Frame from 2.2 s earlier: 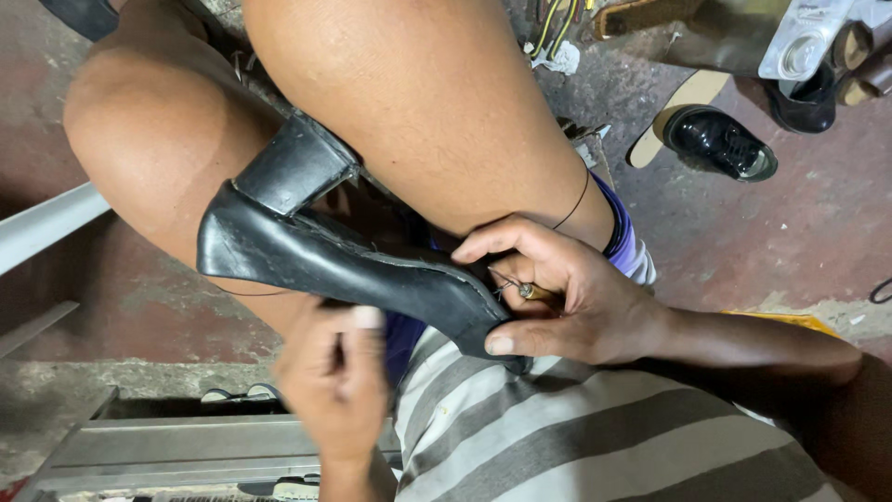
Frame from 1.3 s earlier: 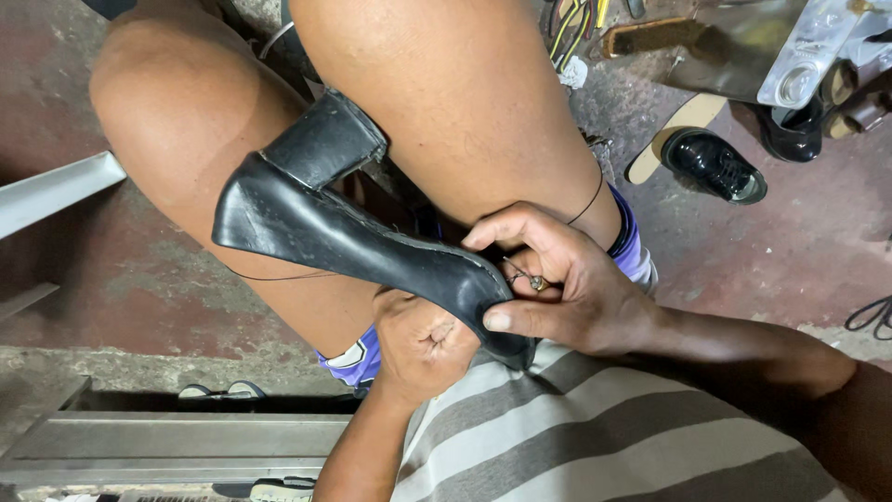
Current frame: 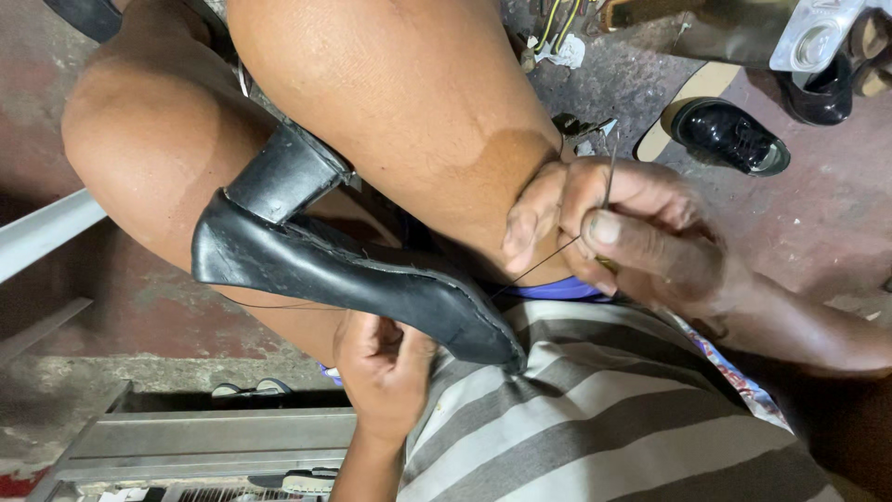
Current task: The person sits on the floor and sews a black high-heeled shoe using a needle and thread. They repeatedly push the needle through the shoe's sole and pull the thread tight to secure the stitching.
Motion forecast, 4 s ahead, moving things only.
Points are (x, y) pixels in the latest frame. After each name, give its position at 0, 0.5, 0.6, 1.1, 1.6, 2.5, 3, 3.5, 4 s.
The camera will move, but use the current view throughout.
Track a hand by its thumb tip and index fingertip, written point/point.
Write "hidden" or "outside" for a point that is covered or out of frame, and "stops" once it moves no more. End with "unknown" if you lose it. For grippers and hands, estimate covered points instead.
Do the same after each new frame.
black high-heeled shoe: (334, 272) (340, 275) (338, 275) (350, 270) (356, 304) (360, 275) (355, 265) (352, 263) (362, 254)
sewing awl with golden handle: (606, 209) (520, 239) (510, 242) (514, 223) (568, 265) (487, 342) (487, 311) (487, 300) hidden
black sewing thread: (546, 259) (551, 174) (553, 173) (559, 168) (565, 187) (577, 219) (559, 192) (283, 311) (296, 307)
left hand: (428, 310)/(425, 299) (456, 304)/(420, 338) (457, 303)/(415, 343) (432, 328)/(427, 302) (383, 391)/(376, 312) (429, 346)/(426, 313) (447, 333)/(433, 309) (449, 335)/(439, 302) (453, 322)/(452, 299)
right hand: (585, 223)/(575, 258) (509, 262)/(525, 287) (497, 267)/(519, 290) (499, 240)/(507, 267) (591, 270)/(564, 262) (546, 355)/(498, 327) (591, 324)/(495, 305) (579, 323)/(490, 298) (556, 299)/(492, 291)

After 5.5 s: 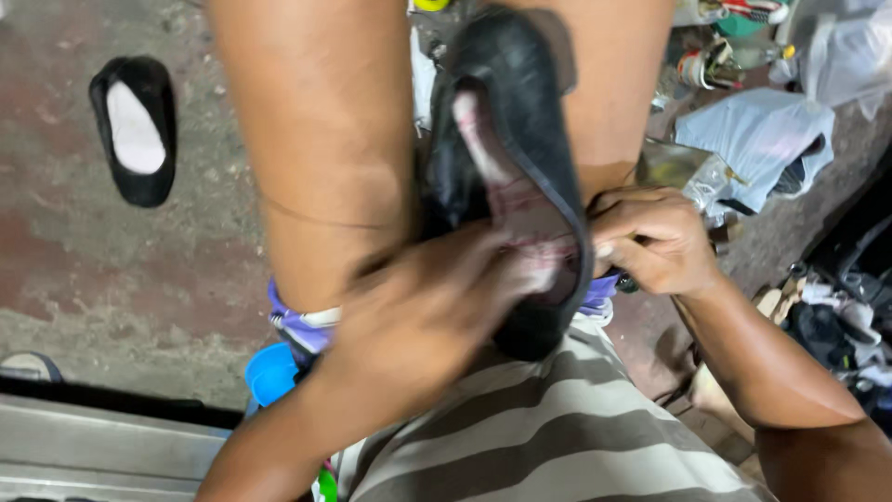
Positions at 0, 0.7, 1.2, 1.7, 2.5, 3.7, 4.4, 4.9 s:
black high-heeled shoe: (509, 188) (563, 181) (483, 157) (457, 157) (432, 174) (525, 139) (508, 136) (498, 134)
sewing awl with golden handle: hidden hidden (582, 263) hidden hidden hidden (708, 245) (641, 260)
black sewing thread: (341, 223) (314, 206) (357, 199) (352, 196) (353, 221) (648, 196) (621, 304) (560, 274)
left hand: (468, 314)/(502, 267) (567, 287)/(568, 271) (520, 260)/(516, 252) (504, 264)/(508, 249) (492, 281)/(499, 266) (594, 252)/(606, 232) (582, 309)/(608, 202) (586, 309)/(600, 196)
right hand: (598, 244)/(592, 242) (636, 241)/(624, 235) (606, 254)/(592, 241) (583, 270)/(574, 256) (590, 253)/(580, 249) (601, 358)/(593, 306) (665, 284)/(661, 288) (601, 289)/(590, 274)

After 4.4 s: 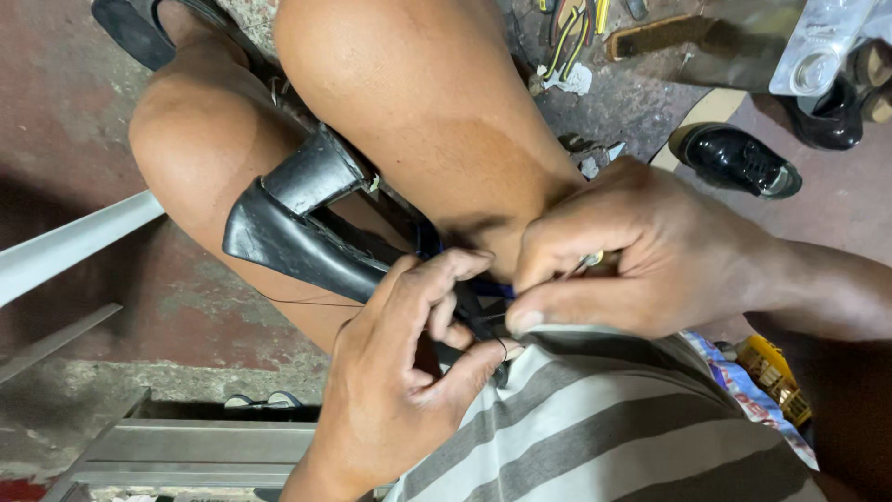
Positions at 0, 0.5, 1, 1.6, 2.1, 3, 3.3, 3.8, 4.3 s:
black high-heeled shoe: (332, 254) (324, 255) (322, 264) (348, 268) (355, 264) (342, 269) (344, 274) stops
sewing awl with golden handle: (591, 258) (541, 285) (541, 287) (541, 289) (518, 294) (511, 293) (531, 293) (500, 306) (558, 220)
black sewing thread: (502, 349) (444, 332) (504, 353) (545, 192) (532, 221) (531, 220) (537, 206) (538, 197) (523, 275)
left hand: (492, 349)/(464, 254) (497, 348)/(451, 254) (509, 352)/(442, 233) (421, 342)/(397, 321) (303, 378)/(336, 378) (306, 345)/(285, 335) (442, 329)/(441, 318) (430, 328)/(429, 337) (441, 328)/(430, 313)
right hand: (534, 322)/(547, 319) (492, 333)/(491, 315) unknown

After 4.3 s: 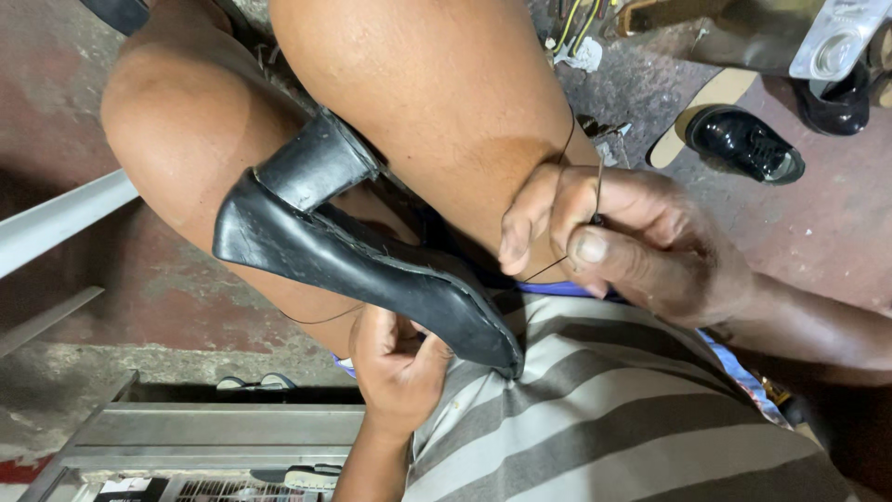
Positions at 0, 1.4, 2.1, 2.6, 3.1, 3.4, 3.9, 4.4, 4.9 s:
black high-heeled shoe: (355, 262) (349, 244) (407, 290) (403, 276) (374, 260) (361, 265) (357, 253) (360, 245) (359, 243)
sewing awl with golden handle: (598, 212) (475, 185) (532, 331) (557, 344) (500, 297) (491, 300) (488, 289) hidden hidden
black sewing thread: (546, 268) (550, 148) (642, 199) (606, 206) (576, 193) (561, 195) (548, 191) (556, 198) (325, 311)
left hand: (452, 318)/(441, 302) (456, 316)/(430, 289) (432, 363)/(420, 297) (450, 345)/(442, 303) (459, 320)/(450, 298) (448, 326)/(436, 311) (471, 310)/(456, 285) (472, 309)/(465, 281) (470, 319)/(468, 288)
right hand: (576, 243)/(578, 271) (468, 213)/(482, 249) (591, 328)/(543, 314) (557, 345)/(506, 330) (564, 317)/(512, 290) (575, 308)/(503, 291) (565, 295)/(501, 280) (562, 300)/(512, 281) (552, 300)/(534, 287)

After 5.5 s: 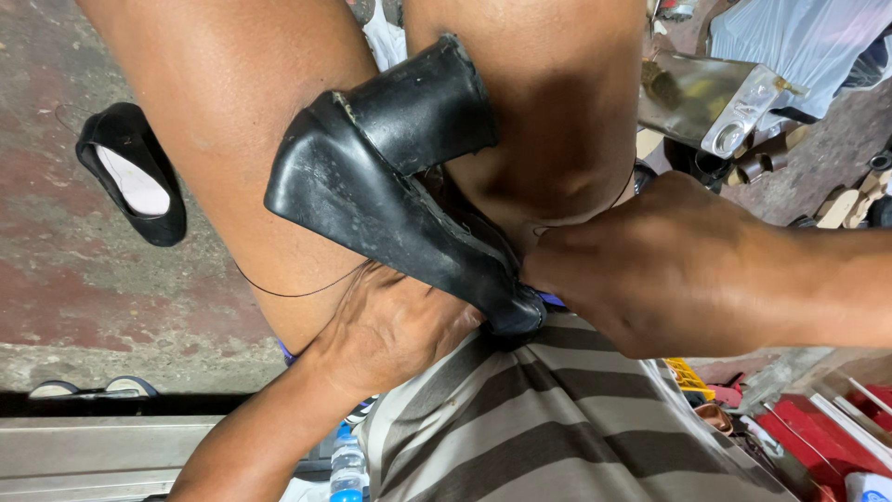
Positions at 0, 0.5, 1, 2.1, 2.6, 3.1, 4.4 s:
black high-heeled shoe: (397, 212) (395, 198) (503, 205) (609, 171) (560, 215) (529, 215) (411, 203)
black sewing thread: (300, 293) (306, 287) (310, 290) (304, 288) (320, 320) (303, 256) (300, 234)
left hand: (471, 314)/(483, 285) (482, 295)/(486, 262) (221, 372)/(217, 371) (633, 406)/(627, 365) (623, 474)/(607, 458) (601, 337)/(571, 307) (513, 339)/(441, 340)
right hand: (574, 289)/(559, 278) (561, 265)/(563, 264) (604, 247)/(606, 238) (682, 187)/(657, 183) (657, 212)/(642, 208) (637, 231)/(636, 226) (617, 325)/(618, 234)

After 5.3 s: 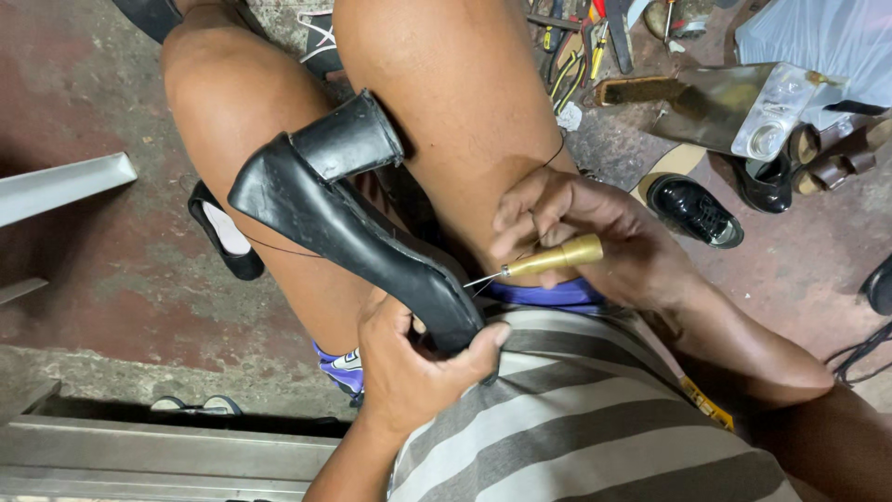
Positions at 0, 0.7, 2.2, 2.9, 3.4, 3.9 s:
black high-heeled shoe: (360, 230) (366, 245) (365, 246) (518, 182) (531, 164) (501, 192)
sewing awl with golden handle: (546, 259) (551, 305) (561, 285) hidden hidden hidden
black sewing thread: (537, 230) (509, 118) (498, 193) (276, 246) (321, 228) (314, 243)
left hand: (497, 333)/(451, 318) (493, 340)/(458, 339) (456, 319)/(438, 311) (262, 349)/(275, 331) (232, 281)/(196, 274) (415, 355)/(399, 341)
right hand: (557, 246)/(543, 241) (437, 189)/(446, 210) (529, 320)/(540, 292) (614, 320)/(545, 240) (658, 294)/(560, 249) (650, 301)/(551, 249)

